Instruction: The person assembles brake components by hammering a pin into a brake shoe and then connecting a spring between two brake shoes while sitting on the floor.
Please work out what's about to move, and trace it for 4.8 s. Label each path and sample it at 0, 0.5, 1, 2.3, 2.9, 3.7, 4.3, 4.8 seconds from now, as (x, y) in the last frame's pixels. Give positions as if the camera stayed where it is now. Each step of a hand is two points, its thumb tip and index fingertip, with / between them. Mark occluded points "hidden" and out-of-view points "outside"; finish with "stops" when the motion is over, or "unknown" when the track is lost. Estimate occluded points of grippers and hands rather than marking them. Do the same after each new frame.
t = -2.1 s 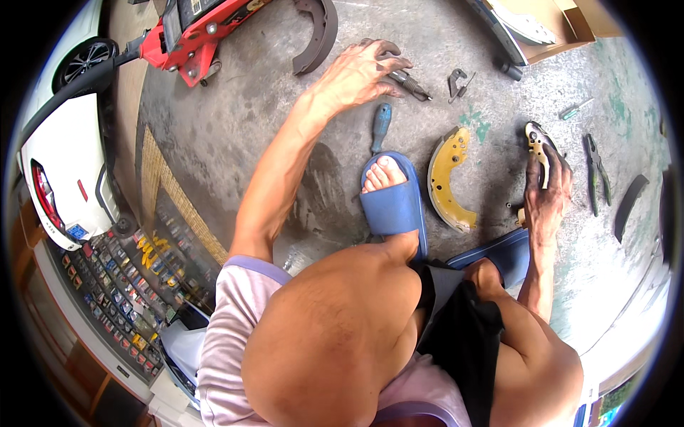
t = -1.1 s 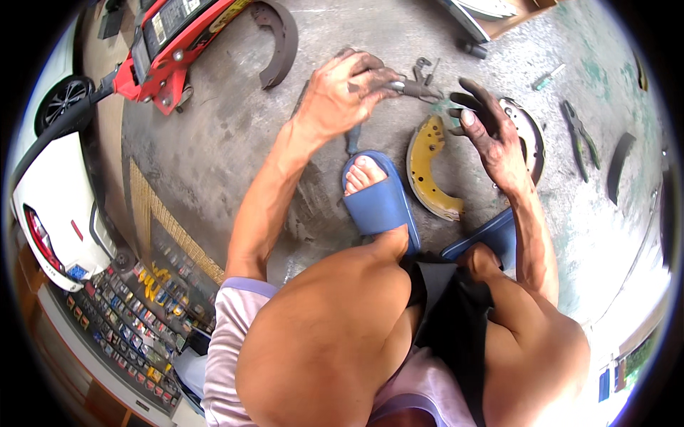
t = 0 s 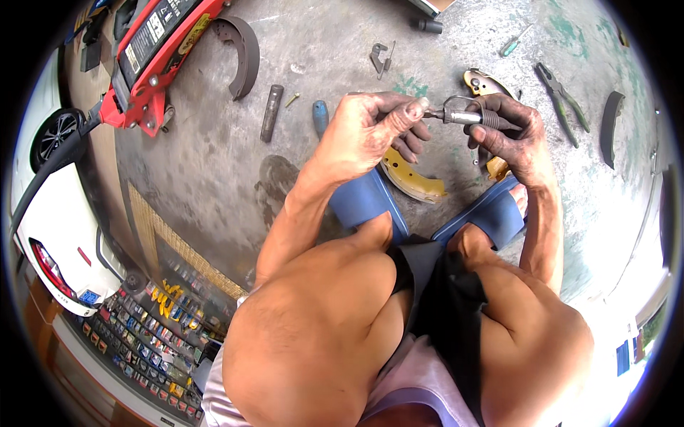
metal brake adjuster rod with coil spring: (466, 117) (466, 148) (446, 158) (483, 134) (490, 131) (511, 130) stops
left hand: (422, 108)/(430, 112) (438, 158)/(440, 141) (425, 170)/(425, 156) (458, 155)/(453, 133) (461, 154)/(459, 132) (475, 150)/(471, 130) stops
right hand: (468, 135)/(469, 107) (472, 163)/(473, 142) (455, 175)/(461, 156) (488, 153)/(485, 111) (497, 137)/(484, 111) (488, 151)/(498, 110) (489, 145)/(499, 105) (488, 145)/(497, 104)

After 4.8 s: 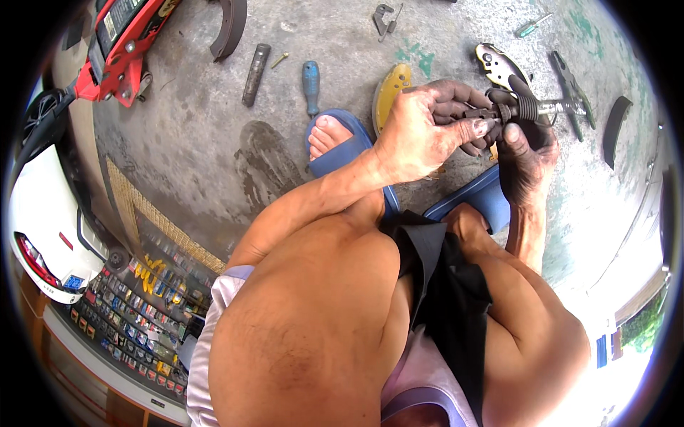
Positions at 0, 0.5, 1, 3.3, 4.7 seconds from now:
metal brake adjuster rod with coil spring: (527, 109) (526, 113) (524, 115) (511, 107) (506, 101)
right hand: (502, 124)/(512, 83) (502, 122)/(509, 87) (503, 125)/(509, 88) (488, 122)/(495, 90) (491, 123)/(496, 104)

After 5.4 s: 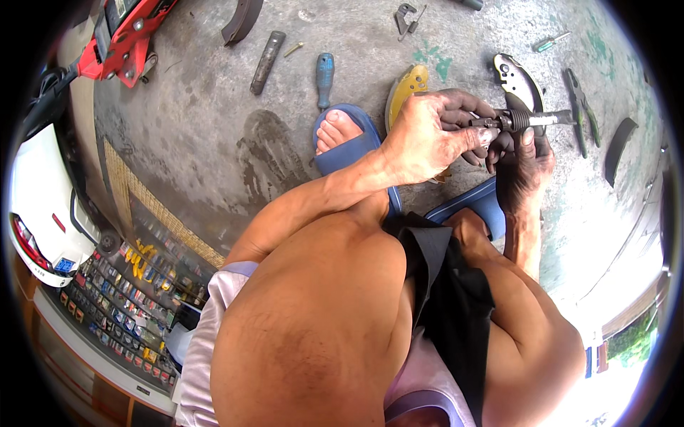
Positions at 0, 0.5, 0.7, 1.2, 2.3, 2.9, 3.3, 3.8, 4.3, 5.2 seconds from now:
metal brake adjuster rod with coil spring: (522, 121) (521, 116) (524, 123) (520, 115) (520, 116) (522, 118) (518, 123) (508, 129) (474, 126) (488, 114)
left hand: (492, 136)/(490, 116) (489, 133)/(486, 114) (490, 139)/(490, 119) (489, 134)/(485, 114) (488, 133)/(486, 113) (490, 135)/(489, 116) (482, 138)/(481, 117) (476, 142)/(474, 121) (445, 140)/(446, 120) (492, 121)/(491, 106)
right hand: (511, 131)/(510, 101) (504, 129)/(508, 101) (507, 133)/(512, 99) (507, 128)/(508, 98) (501, 128)/(507, 99) (505, 126)/(507, 101) (570, 137)/(525, 104) (546, 115)/(537, 98) (494, 131)/(506, 100) (485, 121)/(483, 103)

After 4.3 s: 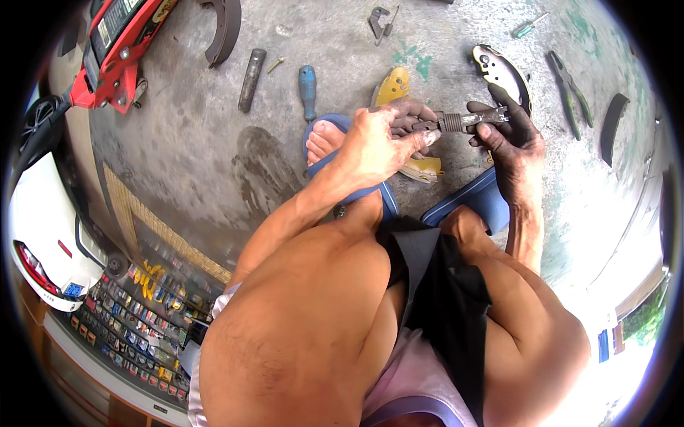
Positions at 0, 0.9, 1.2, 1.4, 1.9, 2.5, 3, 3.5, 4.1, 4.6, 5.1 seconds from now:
metal brake adjuster rod with coil spring: (458, 122) (471, 108) (463, 112) (459, 113) (456, 109) (455, 96) (448, 104) (453, 102) (421, 81) (416, 74) (429, 76)
yellow brake shoe with steel lever: (515, 88) (515, 88) (515, 88) (515, 88) (515, 88) (515, 88) (515, 88) (515, 88) (515, 88) (524, 102) (539, 130)
left hand: (431, 139)/(430, 119) (475, 114)/(474, 99) (458, 114)/(467, 96) (450, 112)/(459, 101) (468, 92)/(473, 107) (469, 105)/(473, 98) (462, 122)/(465, 96) (463, 119)/(464, 93) (435, 95)/(431, 70) (433, 89)/(425, 63) (445, 93)/(440, 64)
right hand: (478, 124)/(489, 91) (469, 115)/(466, 97) (460, 119)/(482, 78) (458, 123)/(482, 77) (472, 114)/(493, 72) (486, 107)/(492, 80) (472, 114)/(476, 93) (477, 107)/(478, 101) (504, 106)/(542, 89) (502, 108)/(527, 91) (531, 138)/(499, 120)

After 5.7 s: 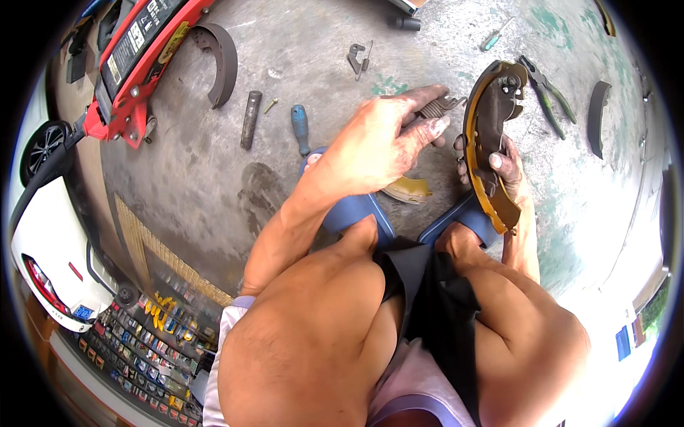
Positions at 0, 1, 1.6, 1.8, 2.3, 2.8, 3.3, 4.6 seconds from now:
metal brake adjuster rod with coil spring: (425, 112) (407, 141) (402, 135) (404, 134) (412, 137) (455, 146) (507, 192) (486, 206)
yellow brake shoe with steel lever: (485, 141) (507, 131) (501, 129) (499, 125) (512, 125) (534, 128) (572, 161) (577, 186)
left hand: (447, 131)/(440, 95) (447, 121)/(450, 110) (438, 108)/(444, 104) (442, 108)/(446, 100) (447, 109)/(456, 111) (492, 131)/(488, 131) (502, 212)/(525, 170) (455, 225)/(503, 193)
right hand: (492, 156)/(469, 129) (482, 138)/(506, 112) (480, 140)/(503, 110) (476, 134)/(504, 104) (483, 126)/(519, 94) (497, 119)/(529, 97) (541, 130)/(585, 128) (541, 133)/(573, 153)

